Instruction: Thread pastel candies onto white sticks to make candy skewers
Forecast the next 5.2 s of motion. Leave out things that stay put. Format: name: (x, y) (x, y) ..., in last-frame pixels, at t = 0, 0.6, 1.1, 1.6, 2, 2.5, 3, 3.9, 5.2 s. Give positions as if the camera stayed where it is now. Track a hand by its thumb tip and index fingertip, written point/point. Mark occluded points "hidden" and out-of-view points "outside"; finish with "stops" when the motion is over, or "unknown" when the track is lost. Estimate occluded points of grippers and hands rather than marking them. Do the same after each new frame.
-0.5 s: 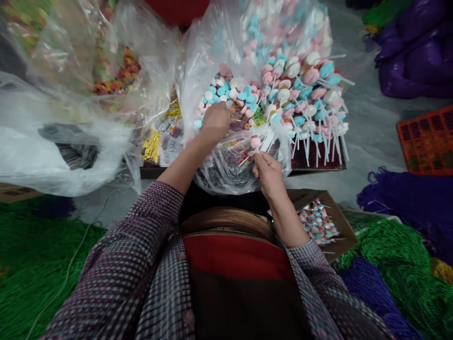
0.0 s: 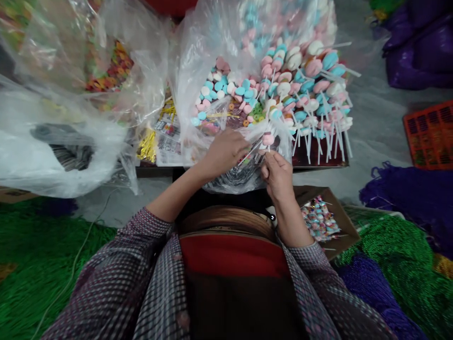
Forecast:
white stick with pink candy: (268, 140) (265, 140) (247, 146) (263, 123) (243, 123) (258, 125) (266, 126) hidden (266, 129)
left hand: (245, 146)/(247, 147) (228, 133)/(229, 135) (229, 117)/(227, 122) (226, 129)/(229, 130) (214, 135)/(214, 139) (216, 124)/(221, 127) (238, 148)/(241, 139) (248, 144)/(257, 134) (232, 129)/(229, 132)
right hand: (264, 149)/(257, 154) (262, 149)/(255, 156) (248, 155)/(242, 163) (256, 136)/(249, 143) (241, 134)/(239, 141) (254, 135)/(247, 142) (261, 138)/(253, 144) unknown

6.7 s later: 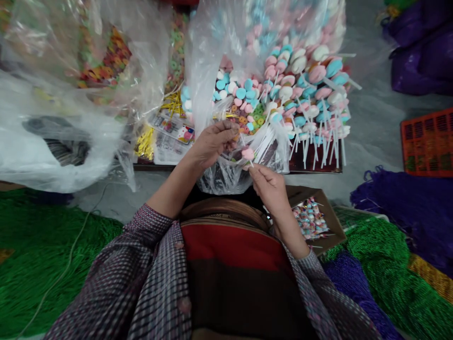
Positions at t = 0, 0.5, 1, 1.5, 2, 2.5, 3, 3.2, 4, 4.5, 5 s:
white stick with pink candy: (248, 154) (253, 152) (273, 150) (270, 151) (262, 132) (264, 132) (255, 166) (254, 164) (263, 168) (264, 157) (273, 156)
orange gummy ring: (236, 135) (251, 143) (273, 141) (271, 142) (262, 122) (264, 123) (252, 157) (251, 155) (257, 160) (261, 149) (273, 146)
round pink candy: hidden hidden hidden (240, 107) (246, 139) (250, 142) (240, 132) (241, 132) (248, 145) (260, 142) (273, 137)
left hand: (240, 127)/(237, 130) (254, 143)/(246, 145) (243, 105)/(244, 105) (239, 110)/(242, 107) (249, 138)/(243, 137) (249, 142)/(252, 138) (241, 130)/(239, 128) (241, 131)/(239, 128) (249, 146)/(253, 142) (251, 146)/(263, 144) (244, 127)/(244, 125)
right hand: (247, 167)/(240, 173) (252, 157)/(246, 168) (269, 156)/(259, 164) (267, 158)/(256, 163) (250, 141)/(248, 141) (250, 142)/(249, 144) (257, 174)/(245, 176) (254, 175)/(244, 176) (264, 175)/(254, 180) (263, 160)/(256, 170) (270, 162)/(261, 168)

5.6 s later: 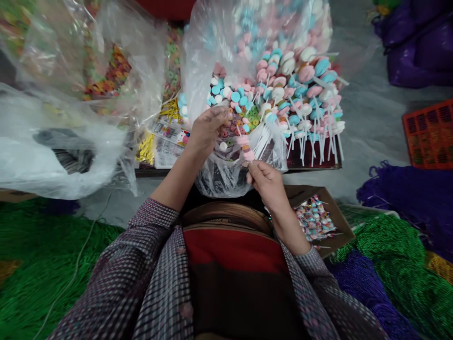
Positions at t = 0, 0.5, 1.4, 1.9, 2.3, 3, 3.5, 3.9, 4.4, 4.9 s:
white stick with pink candy: (248, 155) (245, 154) (246, 155) (248, 151) (259, 153) (248, 162) (248, 159) (257, 156) (261, 156) (264, 157)
orange gummy ring: (246, 147) (243, 147) (244, 148) (246, 145) (256, 145) (244, 154) (246, 151) (256, 148) (260, 147) (263, 148)
round pink candy: (243, 141) (241, 141) (242, 140) (244, 138) (255, 138) (240, 149) (243, 146) (254, 141) (257, 140) (263, 141)
orange gummy ring: (228, 115) (233, 124) (236, 125) (241, 132) (253, 133) (237, 144) (240, 141) (252, 136) (256, 133) (262, 134)
left hand: (226, 113)/(227, 112) (229, 116)/(234, 112) (237, 117)/(238, 121) (243, 127)/(245, 131) (233, 144)/(231, 145) (233, 133)/(225, 137) (235, 140)/(236, 140) (222, 138)/(222, 138) (217, 138)/(222, 135) (230, 112)/(233, 110)
right hand: (248, 161)/(246, 175) (244, 159)/(246, 175) (246, 160)/(251, 178) (246, 156)/(247, 172) (255, 158)/(250, 165) (246, 167)/(244, 177) (248, 164)/(240, 172) (255, 162)/(248, 167) (258, 161)/(251, 167) (262, 163)/(254, 169)

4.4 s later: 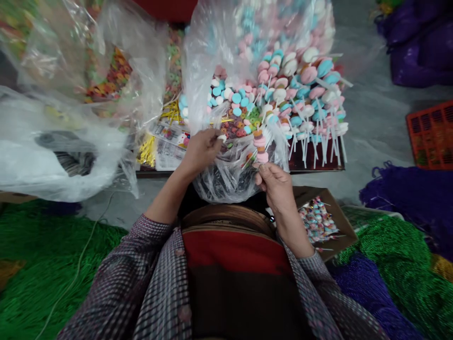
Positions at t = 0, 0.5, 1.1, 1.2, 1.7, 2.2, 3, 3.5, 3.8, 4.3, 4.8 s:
white stick with pink candy: (263, 158) (266, 159) (268, 151) (269, 151) (265, 136) (259, 139) (256, 164) (254, 168) (255, 169) (247, 162) (246, 159)
orange gummy ring: (261, 149) (265, 150) (268, 142) (270, 141) (266, 126) (259, 128) (253, 155) (250, 160) (251, 162) (244, 154) (244, 152)
round pink candy: (259, 142) (265, 143) (267, 134) (269, 133) (266, 116) (258, 119) (249, 147) (246, 153) (246, 155) (242, 148) (241, 146)
orange gummy ring: (258, 135) (264, 136) (266, 127) (269, 124) (265, 108) (257, 110) (245, 140) (242, 147) (243, 149) (238, 142) (236, 140)
white and blue round candy: hidden hidden (234, 117) (236, 122) (247, 151) (249, 151) (237, 136) (236, 137) (239, 141) (235, 136) (234, 134)
left hand: (218, 140)/(223, 137) (232, 113)/(234, 111) (228, 119)/(233, 113) (230, 122)/(233, 116) (247, 148)/(241, 143) (248, 147)/(249, 147) (240, 136)/(237, 137) (238, 140)/(236, 131) (239, 145)/(240, 136) (235, 139)/(234, 134) (239, 121)/(237, 129)
right hand: (259, 163)/(252, 169) (264, 165)/(255, 171) (259, 157)/(254, 163) (259, 154)/(255, 158) (253, 143)/(252, 153) (255, 144)/(250, 158) (257, 172)/(246, 174) (255, 177)/(246, 180) (257, 177)/(249, 182) (249, 168)/(240, 180) (247, 166)/(242, 173)

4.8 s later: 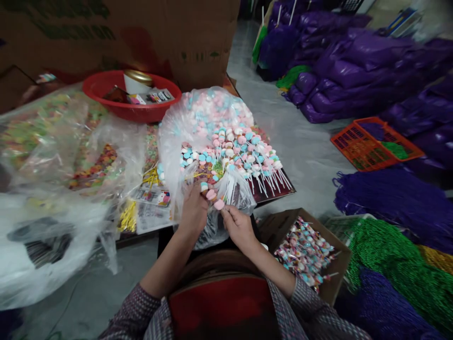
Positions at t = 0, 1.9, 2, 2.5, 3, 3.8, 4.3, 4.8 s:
white stick with pink candy: (219, 204) (218, 142) (217, 143) hidden hidden hidden hidden hidden
thin white stick: hidden hidden hidden hidden (234, 199) (246, 192) (246, 194) (233, 200)
left hand: (204, 179)/(206, 183) (215, 128)/(219, 134) (211, 130)/(215, 133) (214, 199)/(221, 192) (215, 198)/(220, 195) (219, 188)/(223, 187) (220, 186)/(222, 189) (228, 190)/(225, 195)
right hand: (220, 209)/(219, 216) (253, 198)/(248, 195) (246, 198)/(240, 194) (232, 196)/(222, 199) (236, 193)/(228, 194) (256, 196)/(254, 191) (251, 196)/(246, 192) (233, 208)/(230, 205)

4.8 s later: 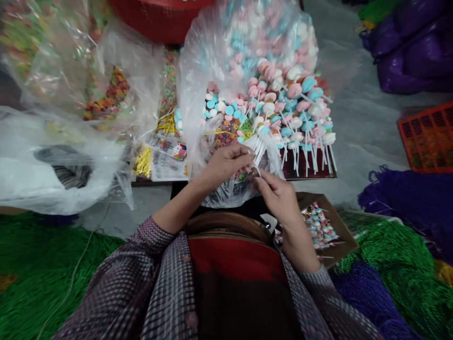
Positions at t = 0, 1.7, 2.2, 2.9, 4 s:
thin white stick: (257, 169) (257, 144) (264, 159) (260, 162) (242, 174)
round blue candy: hidden (240, 147) (247, 161) (236, 155) (237, 155)
left hand: (257, 156)/(250, 161) (240, 147)/(236, 145) (245, 160)/(236, 159) (238, 155)/(232, 152) (235, 159)/(236, 152)
right hand: (256, 178)/(251, 174) (250, 156)/(243, 144) (251, 161)/(248, 165) (251, 164)/(246, 160) (239, 176)/(230, 179)

